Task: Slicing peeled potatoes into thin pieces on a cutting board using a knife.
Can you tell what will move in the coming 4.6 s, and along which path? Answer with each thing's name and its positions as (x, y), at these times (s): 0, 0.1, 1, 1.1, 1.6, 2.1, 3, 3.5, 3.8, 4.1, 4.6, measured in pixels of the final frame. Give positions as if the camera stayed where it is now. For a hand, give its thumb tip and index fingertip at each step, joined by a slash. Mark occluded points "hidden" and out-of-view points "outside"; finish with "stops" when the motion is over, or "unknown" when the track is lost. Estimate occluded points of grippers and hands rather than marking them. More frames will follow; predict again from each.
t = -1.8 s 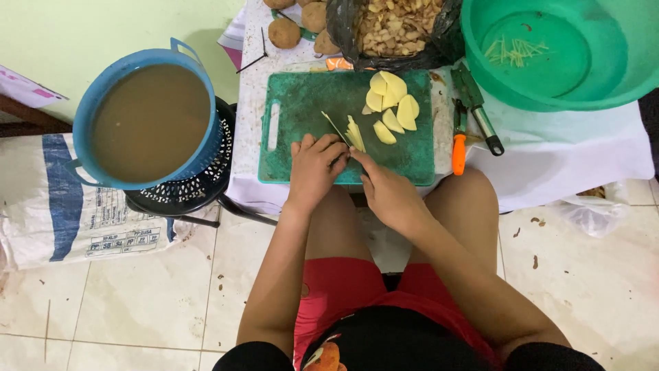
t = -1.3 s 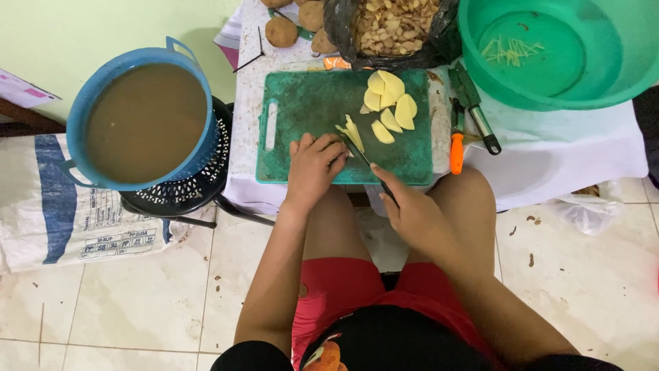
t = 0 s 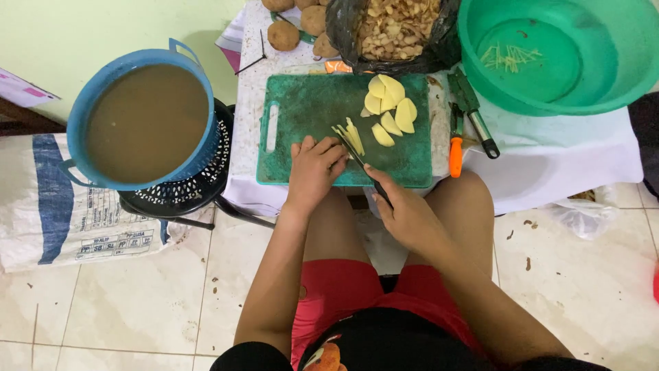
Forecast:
black-handled kitchen knife: (364, 165) (363, 165) (364, 164) (364, 165) (355, 158) (366, 166) (371, 177) (364, 168) (357, 160) (375, 179) (366, 171)
right hand: (377, 194)/(366, 166) (377, 194)/(364, 166) (385, 196)/(369, 168) (384, 196)/(370, 170) (373, 187)/(362, 162) (383, 197)/(373, 170) (390, 208)/(378, 183) (381, 196)/(369, 172) (374, 192)/(364, 167) (392, 210)/(382, 184) (386, 202)/(372, 173)

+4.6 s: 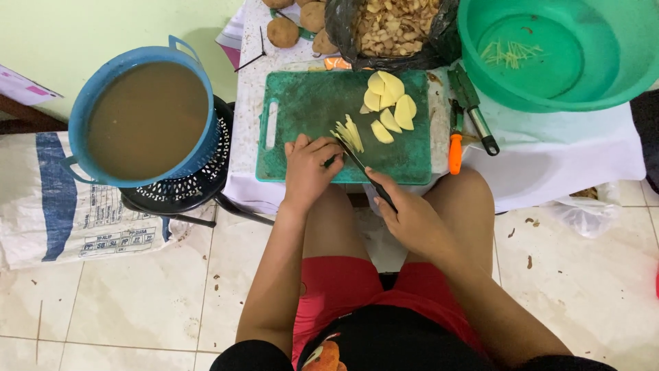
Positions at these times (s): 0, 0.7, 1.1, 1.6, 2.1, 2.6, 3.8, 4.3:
black-handled kitchen knife: (364, 169) (358, 161) (366, 166) (378, 171) (379, 174) (378, 175) (405, 170) (438, 173)
left hand: (342, 154)/(344, 154) (342, 155)/(343, 154) (342, 154)/(344, 153) (343, 154)/(344, 140) (362, 176)/(363, 151) (362, 179)/(368, 162) (345, 161)/(343, 150) (372, 147)/(372, 135)
right hand: (384, 201)/(371, 171) (375, 193)/(365, 164) (384, 197)/(373, 169) (393, 194)/(382, 173) (393, 202)/(382, 179) (390, 200)/(381, 179) (429, 178)/(416, 163) (454, 185)/(441, 170)

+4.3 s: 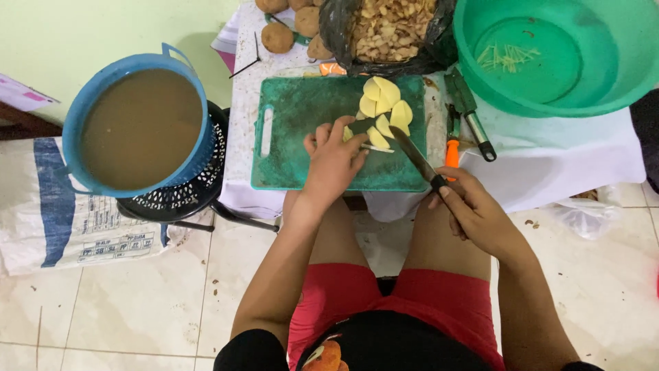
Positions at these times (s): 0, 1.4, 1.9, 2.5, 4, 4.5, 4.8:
black-handled kitchen knife: (431, 176) (401, 169) (525, 80) (532, 79) (400, 169) (549, 56) (538, 76)
bunch of thin potato strips: (348, 136) (346, 150) (486, 18) (497, 63) stops
left hand: (366, 151)/(366, 139) (336, 154)/(337, 153) (340, 163)/(332, 149) (339, 160)/(333, 150) (332, 155)/(341, 139) (332, 156)/(332, 136) (371, 130)/(369, 112)
right hand: (447, 188)/(435, 173) (414, 167)/(406, 161) (542, 93)/(546, 78) (552, 103)/(556, 76) (417, 175)/(413, 164) (560, 82)/(576, 54) (555, 89)/(553, 63)

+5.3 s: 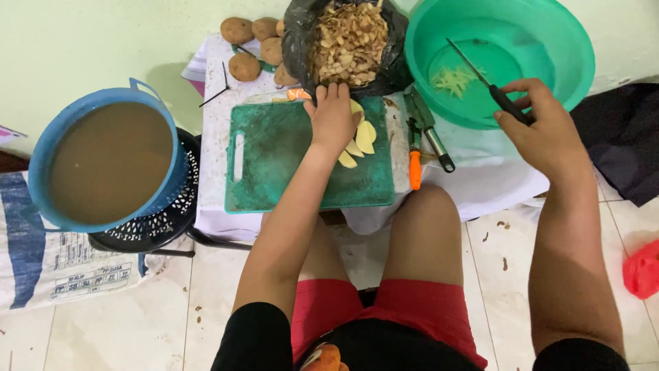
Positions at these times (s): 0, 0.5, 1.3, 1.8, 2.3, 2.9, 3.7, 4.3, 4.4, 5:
black-handled kitchen knife: (490, 86) (377, 160) (347, 191) (328, 191) (322, 183) (329, 194) (332, 196) (326, 191) (334, 201) (328, 194)
peeled potato slice: (336, 106) (307, 154) (306, 179) stops
left hand: (357, 114)/(343, 92) (315, 161)/(312, 169) (307, 170)/(301, 159) (319, 184)/(317, 184) (320, 189)/(315, 188) (319, 185)/(316, 185) stops
right hand: (502, 118)/(509, 90) (386, 177)/(378, 161) (355, 207)/(353, 192) (338, 216)/(330, 187) (336, 211)/(327, 184) (342, 221)/(332, 193) (345, 221)/(335, 194) (340, 217)/(330, 192) (348, 231)/(338, 204) (341, 221)/(332, 195)

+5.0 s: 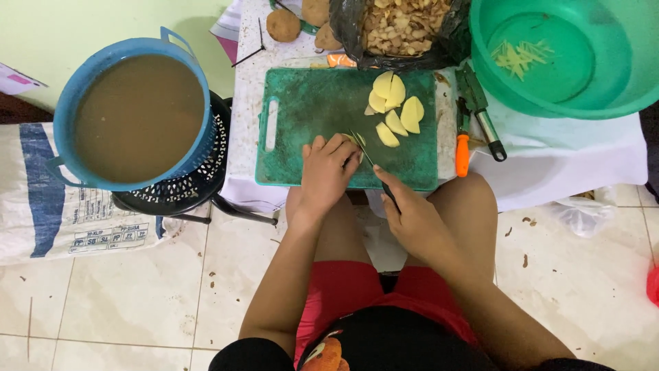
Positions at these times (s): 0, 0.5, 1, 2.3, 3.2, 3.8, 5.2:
black-handled kitchen knife: (374, 167) (378, 176) (373, 166) (366, 161) (363, 158) (372, 163) (368, 164)
right hand: (385, 197)/(377, 168) (392, 209)/(385, 180) (385, 197)/(376, 169) (380, 193)/(371, 163) (379, 188)/(368, 159) (385, 195)/(375, 166) (383, 193)/(372, 163)

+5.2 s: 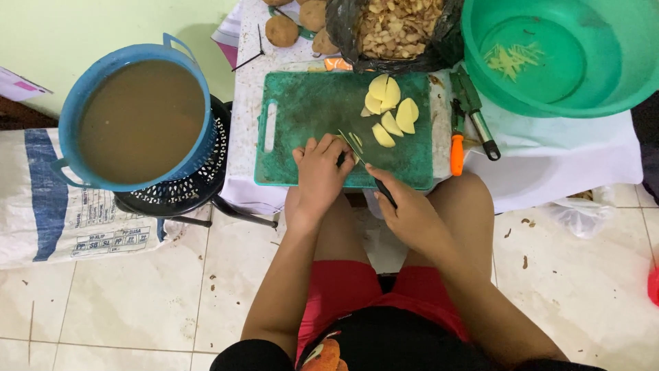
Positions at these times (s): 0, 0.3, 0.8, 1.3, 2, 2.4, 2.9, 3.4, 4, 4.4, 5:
black-handled kitchen knife: (366, 166) (360, 163) (366, 167) (367, 169) (371, 176) (365, 166) (371, 175) (367, 169) (376, 178) (369, 167) (374, 176)
right hand: (380, 194)/(369, 165) (378, 195)/(367, 167) (381, 197)/(369, 168) (380, 198)/(370, 170) (386, 207)/(374, 178) (380, 196)/(368, 167) (385, 203)/(375, 177) (382, 198)/(372, 168) (392, 207)/(382, 181) (383, 197)/(373, 170) (389, 202)/(378, 175)

